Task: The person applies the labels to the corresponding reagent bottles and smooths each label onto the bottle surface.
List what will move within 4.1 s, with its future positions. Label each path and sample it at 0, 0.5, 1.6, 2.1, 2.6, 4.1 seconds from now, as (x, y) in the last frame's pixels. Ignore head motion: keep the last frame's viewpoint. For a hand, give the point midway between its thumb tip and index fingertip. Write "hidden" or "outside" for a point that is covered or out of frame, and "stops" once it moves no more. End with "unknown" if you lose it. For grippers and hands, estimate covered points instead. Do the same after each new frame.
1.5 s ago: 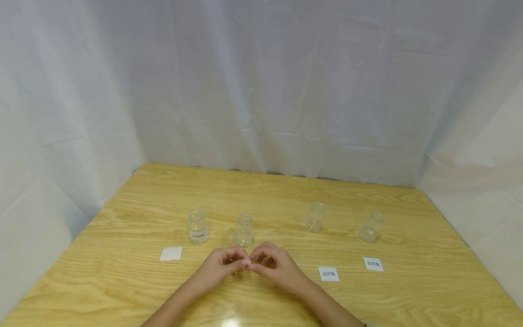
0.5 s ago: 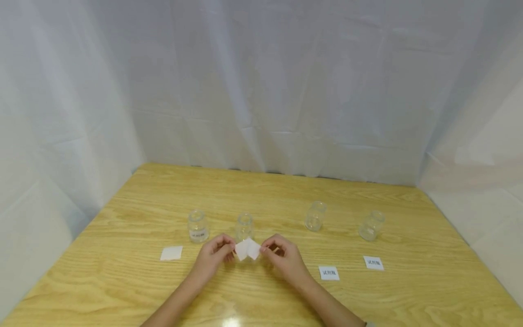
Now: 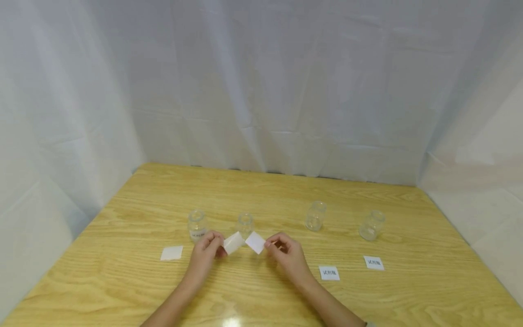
white printed adhesive label: (255, 242) (258, 239) (257, 240) (255, 247) (257, 255) (254, 249)
glossy label backing paper: (233, 243) (246, 269) (243, 273) stops
left hand: (219, 237) (234, 258) (233, 252) (250, 254) (251, 258) (241, 246)
right hand: (259, 243) (262, 241) (261, 242) (258, 246) (250, 252) (256, 246)

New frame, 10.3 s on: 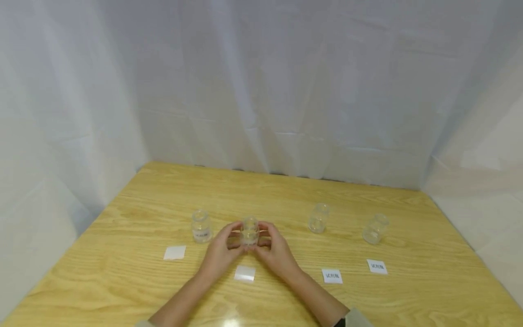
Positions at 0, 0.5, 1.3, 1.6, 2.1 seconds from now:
right hand: (246, 233) (249, 233) (250, 232) (250, 230) (263, 228)

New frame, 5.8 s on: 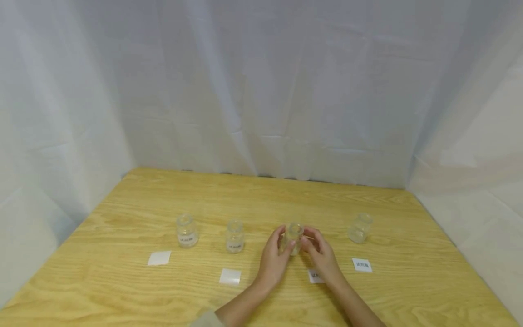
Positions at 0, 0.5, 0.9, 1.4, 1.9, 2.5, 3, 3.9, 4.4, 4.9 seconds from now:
white printed adhesive label: (315, 276) (315, 276) (315, 276) (317, 275) (316, 274) (315, 273) (314, 268) (297, 266) stops
left hand: (282, 230) (295, 259) (300, 268) (301, 270) (303, 272) (302, 271) (300, 261) (283, 256) stops
right hand: (294, 230) (307, 250) (311, 270) (310, 271) (311, 269) (310, 267) (310, 259) (293, 255) stops

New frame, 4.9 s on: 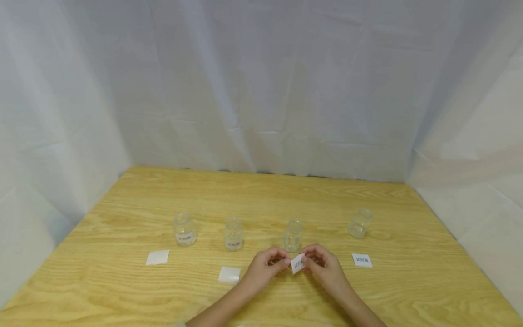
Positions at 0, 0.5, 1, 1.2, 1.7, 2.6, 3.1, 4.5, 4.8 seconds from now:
white printed adhesive label: (298, 263) (295, 263) (293, 263) (295, 262) (297, 254) (307, 242) (306, 243) (300, 260) (298, 262)
glossy label backing paper: hidden hidden (292, 263) (292, 262) (285, 255) (291, 267) (294, 282) stops
left hand: (283, 257) (284, 258) (285, 260) (284, 258) (272, 246) (274, 255) (277, 270) (288, 262) (288, 261)
right hand: (293, 253) (290, 256) (286, 261) (289, 258) (296, 252) (307, 243) (306, 244) (291, 256) (289, 258)

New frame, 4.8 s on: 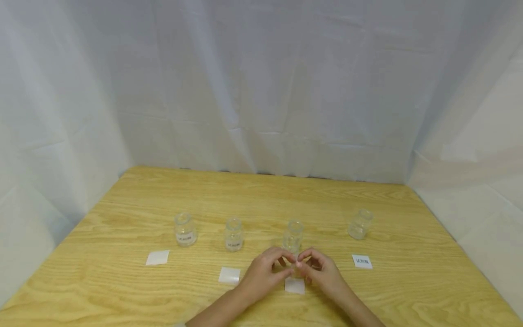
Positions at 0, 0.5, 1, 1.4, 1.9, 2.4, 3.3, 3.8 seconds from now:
white printed adhesive label: (298, 263) (295, 256) (294, 256) (295, 254) (295, 248) stops
left hand: (288, 262) (283, 253) (281, 251) (280, 251) (280, 245) stops
right hand: (289, 259) (294, 251) (294, 254) (295, 252) (294, 246) stops

